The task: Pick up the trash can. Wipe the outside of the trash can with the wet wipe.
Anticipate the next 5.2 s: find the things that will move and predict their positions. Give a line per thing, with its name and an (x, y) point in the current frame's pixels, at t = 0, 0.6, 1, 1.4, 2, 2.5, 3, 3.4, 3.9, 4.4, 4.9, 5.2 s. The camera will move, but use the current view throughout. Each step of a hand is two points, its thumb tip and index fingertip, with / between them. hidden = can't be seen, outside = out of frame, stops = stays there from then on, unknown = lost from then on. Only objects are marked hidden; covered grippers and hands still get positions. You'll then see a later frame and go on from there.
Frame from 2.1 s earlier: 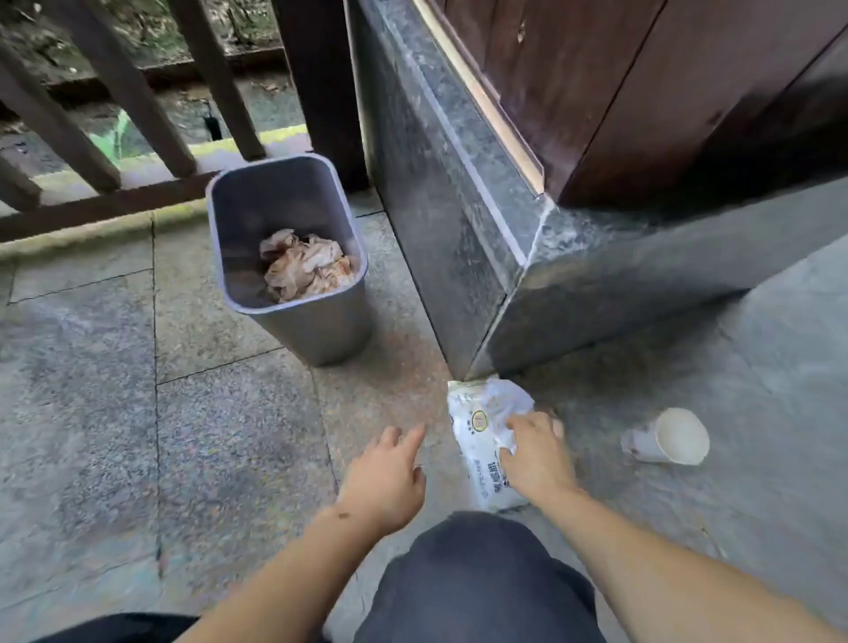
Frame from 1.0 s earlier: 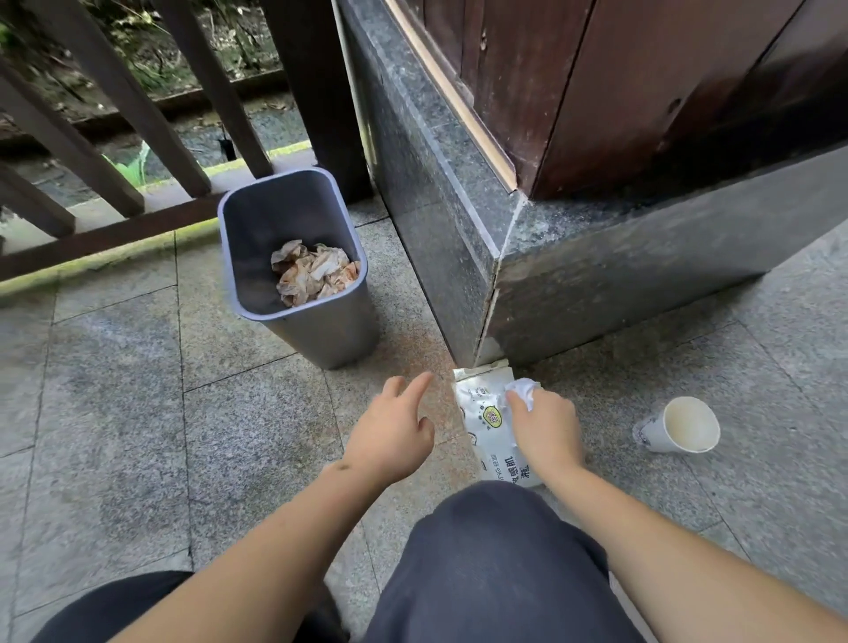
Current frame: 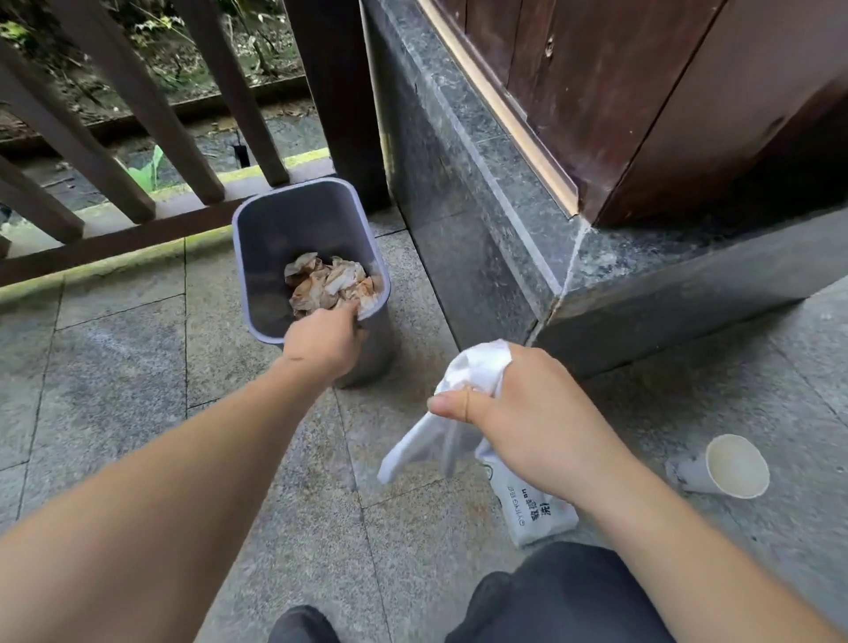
gray plastic trash can: (315, 276) (332, 455) (338, 534) (287, 522) (162, 472) (150, 541) (250, 406) (46, 434) (89, 421) (77, 430) (96, 431) (103, 383)
white wet wipe: (453, 398) (428, 391) (350, 367) (358, 338) (241, 334) (254, 419) (159, 487) (123, 448) (281, 308) (419, 254) (76, 475) (49, 535)
left hand: (360, 324)/(351, 316) (302, 371)/(277, 405) (308, 448)/(323, 466) (269, 477)/(286, 463) (228, 420)/(230, 382) (285, 482)/(306, 429) (121, 395)/(241, 373) (45, 383)/(119, 377) outside/(88, 382) outside/(78, 391) outside/(77, 405) (25, 360)/(77, 379)
right hand: (424, 393)/(452, 387) (447, 340)/(436, 386) (349, 352)/(371, 349) (360, 308)/(373, 303) (246, 366)/(234, 341) (276, 432)/(220, 455) (223, 539)/(127, 502) (161, 503)/(80, 443) (330, 377)/(260, 293) (416, 311)/(401, 269) (115, 536)/(37, 450) (131, 600)/(22, 511)

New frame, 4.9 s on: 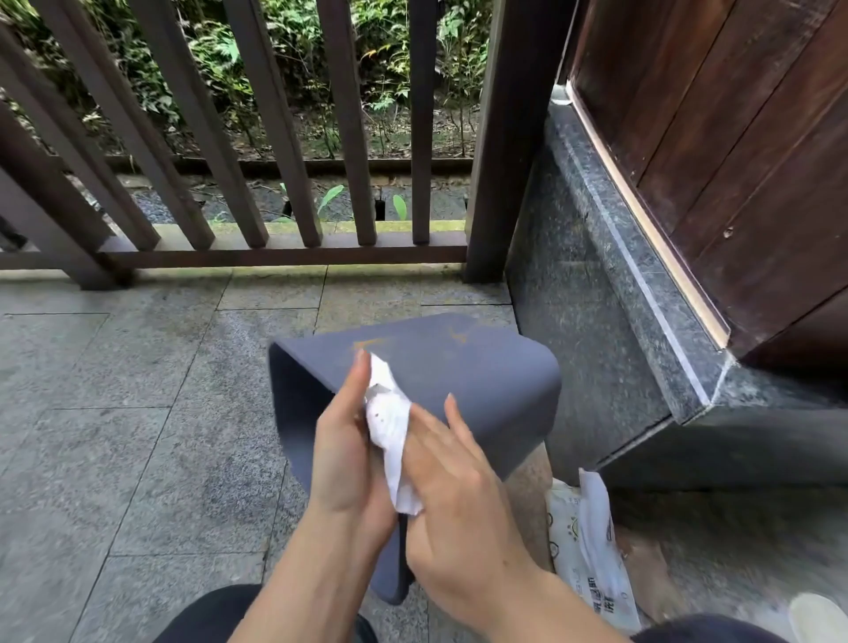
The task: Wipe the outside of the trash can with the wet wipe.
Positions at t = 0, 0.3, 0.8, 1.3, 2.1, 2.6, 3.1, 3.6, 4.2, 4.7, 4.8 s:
gray plastic trash can: (417, 404) (408, 375) (419, 362) (400, 374) (404, 413) (431, 416) (433, 428) (468, 445) (452, 434) (434, 434) (426, 427)
white wet wipe: (390, 427) (375, 458) (390, 452) (552, 369) (374, 465) (389, 480) (460, 342) (409, 365) (468, 347) (477, 366) (421, 394)
left hand: (375, 351)/(414, 385) (364, 347)/(410, 369) (388, 367)/(339, 289) (340, 383)/(292, 288) (394, 373)/(353, 295) (382, 362)/(338, 294) (455, 378)/(419, 298) (459, 357)/(393, 293) (483, 424)/(468, 311) (425, 421)/(425, 306) (405, 421)/(407, 307)
right hand: (405, 473)/(371, 404) (406, 519)/(362, 439) (400, 511)/(372, 412) (557, 427)/(533, 375) (394, 557)/(350, 482) (419, 533)/(386, 502) (455, 400)/(443, 333) (414, 436)/(387, 369) (484, 400)/(439, 340) (510, 434)/(464, 363) (465, 476)/(407, 386)

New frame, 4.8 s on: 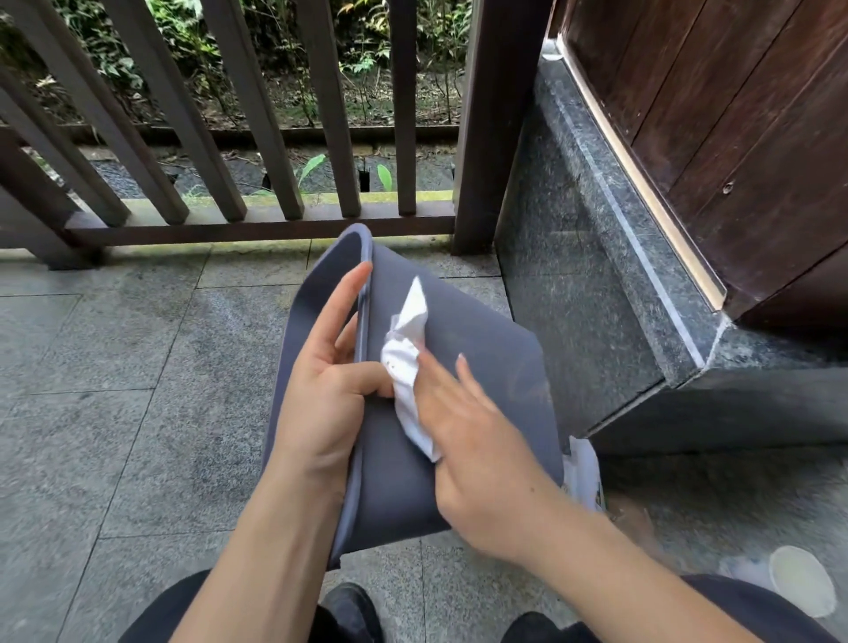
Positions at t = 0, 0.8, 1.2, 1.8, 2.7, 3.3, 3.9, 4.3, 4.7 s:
gray plastic trash can: (413, 398) (413, 405) (418, 399) (416, 396) (398, 385) (411, 386) (405, 373) (397, 397) (415, 432)
white wet wipe: (408, 365) (468, 321) (391, 363) (530, 302) (435, 374) (398, 339) (309, 436) (458, 301) (371, 376)
left hand: (391, 392)/(390, 271) (362, 410)/(364, 277) (356, 399)/(348, 269) (323, 403)/(306, 260) (338, 381)/(314, 259) (373, 365)/(338, 261) (324, 284)/(338, 269) (393, 330)/(310, 227) (373, 271)/(337, 255)
right hand: (456, 447)/(393, 356) (503, 379)/(464, 312) (446, 439)/(391, 370) (547, 361)/(519, 298) (465, 435)/(421, 356) (432, 416)/(393, 350) (330, 472)/(305, 458) (457, 352)/(448, 271) (364, 407)/(345, 336)

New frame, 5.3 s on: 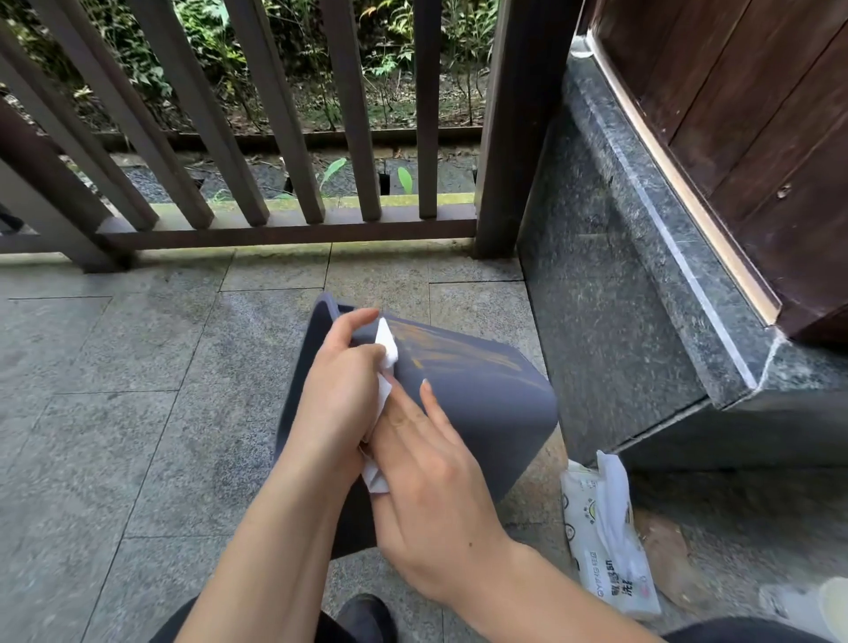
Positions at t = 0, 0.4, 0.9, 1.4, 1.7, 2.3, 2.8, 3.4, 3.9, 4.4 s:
gray plastic trash can: (417, 418) (455, 447) (393, 384) (436, 412) (444, 410) (414, 399) (448, 424) (420, 399) (434, 400) (414, 392)
white wet wipe: (380, 391) (365, 428) (502, 338) (460, 333) (420, 369) (509, 317) (457, 326) (383, 428) (416, 374) (421, 392)
left hand: (380, 356)/(391, 307) (371, 367)/(372, 313) (349, 324)/(362, 292) (413, 342)/(423, 301) (388, 329)/(403, 301) (369, 318)/(383, 292) (416, 334)/(440, 309) (365, 328)/(373, 293) (397, 328)/(394, 292) (377, 329)/(369, 286)
right hand: (374, 468)/(358, 403) (367, 484)/(343, 417) (526, 356)/(489, 331) (475, 355)/(458, 347) (431, 415)/(409, 375) (533, 337)/(501, 288) (462, 332)/(465, 331) (378, 480)/(376, 401) (417, 375)/(407, 320) (430, 386)/(420, 329)

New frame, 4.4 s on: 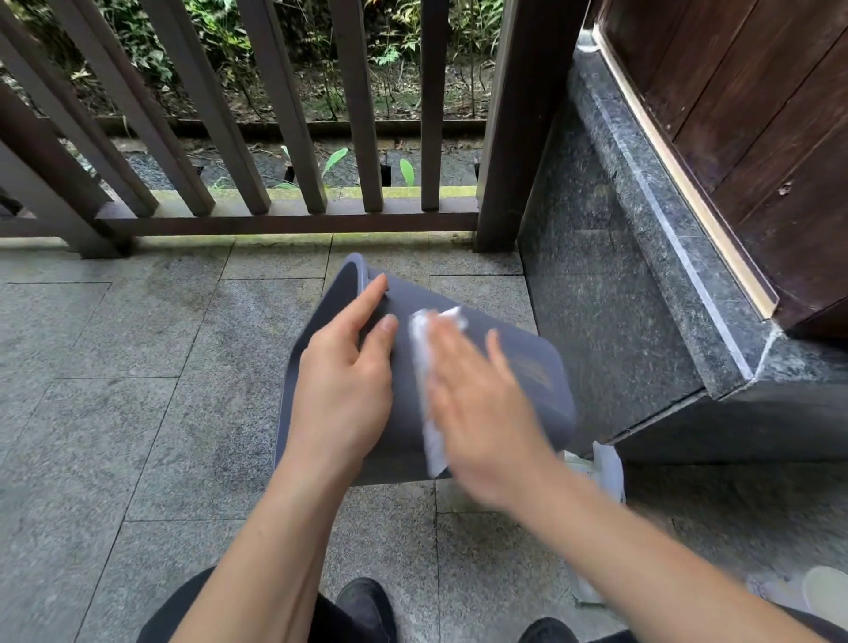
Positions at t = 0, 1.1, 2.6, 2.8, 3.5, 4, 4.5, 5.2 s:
gray plastic trash can: (421, 378) (433, 379) (440, 371) (464, 402) (406, 429) (428, 454) (421, 482) (396, 366)
white wet wipe: (428, 378) (498, 339) (468, 301) (514, 328) (385, 406) (432, 389) (393, 441) (423, 378)
left hand: (386, 316)/(378, 274) (374, 310)/(399, 282) (419, 343)/(456, 302) (412, 340)/(448, 301) (367, 286)/(336, 276) (398, 336)/(396, 303) (371, 385)/(366, 373) (388, 331)/(368, 286)
right hand: (437, 373)/(427, 316) (515, 343)/(508, 309) (479, 290)/(477, 254) (534, 336)/(506, 339) (387, 418)/(389, 356) (446, 397)/(429, 386) (388, 461)/(363, 437) (440, 372)/(423, 349)

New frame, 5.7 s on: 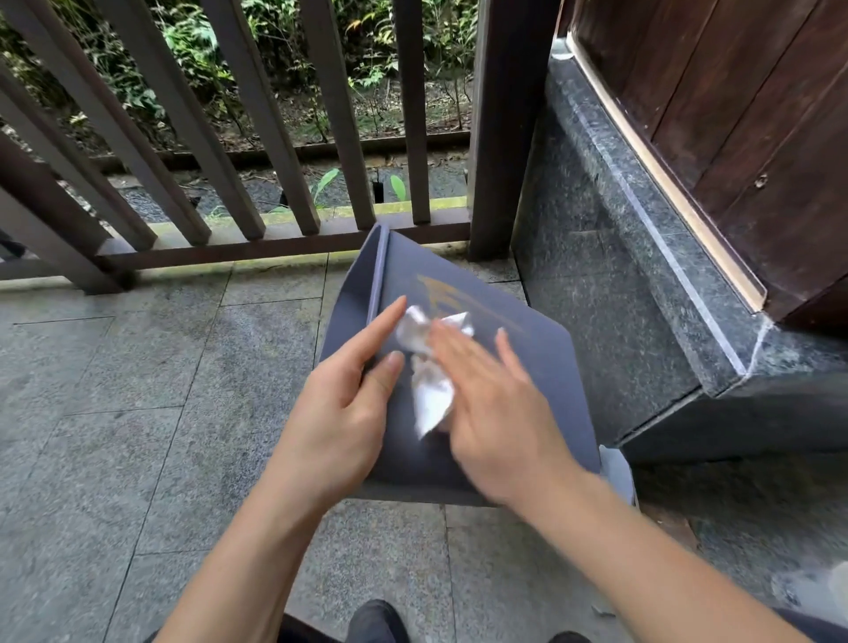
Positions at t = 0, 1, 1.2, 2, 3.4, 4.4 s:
gray plastic trash can: (450, 378) (458, 442) (437, 420) (466, 427) (449, 399) (418, 381)
white wet wipe: (428, 369) (419, 380) (479, 320) (468, 343) (515, 379) (523, 374)
left hand: (390, 357)/(404, 302) (414, 378)/(414, 308) (428, 398)/(447, 314) (432, 385)/(446, 309) (395, 373)/(408, 307) (433, 383)/(478, 320)
right hand: (459, 387)/(427, 327) (415, 403)/(399, 341) (488, 334)/(475, 286) (479, 365)/(456, 307) (534, 412)/(509, 339) (523, 360)/(515, 366)

